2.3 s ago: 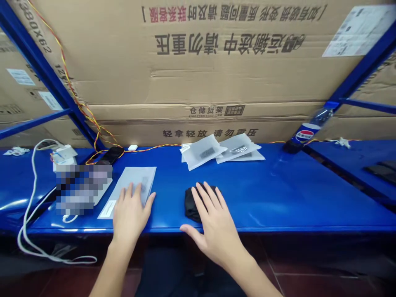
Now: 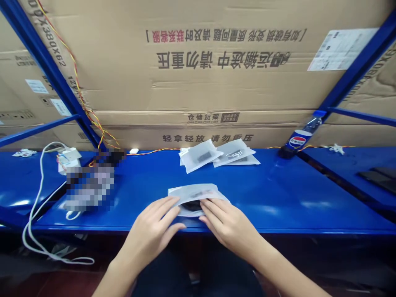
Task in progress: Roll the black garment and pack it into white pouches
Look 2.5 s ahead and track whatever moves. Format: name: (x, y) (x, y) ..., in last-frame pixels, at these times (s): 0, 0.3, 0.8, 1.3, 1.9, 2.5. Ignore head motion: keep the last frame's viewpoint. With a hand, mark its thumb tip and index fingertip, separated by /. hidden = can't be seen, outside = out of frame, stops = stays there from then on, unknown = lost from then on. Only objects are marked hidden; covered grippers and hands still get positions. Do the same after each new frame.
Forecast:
black garment: (194, 205) (198, 212) hidden hidden hidden hidden
white translucent pouch with label: (197, 198) (201, 200) (210, 204) (193, 204) (174, 195) (157, 159)
left hand: (178, 219)/(182, 213) (166, 220)/(180, 209) (181, 226)/(192, 229) (165, 221)/(172, 226) (155, 209)/(151, 198) (165, 211)/(158, 191)
right hand: (203, 215)/(197, 207) (216, 220)/(212, 215) (200, 229)/(192, 226) (225, 213)/(217, 212) (192, 195)/(177, 186) (156, 174)/(160, 157)

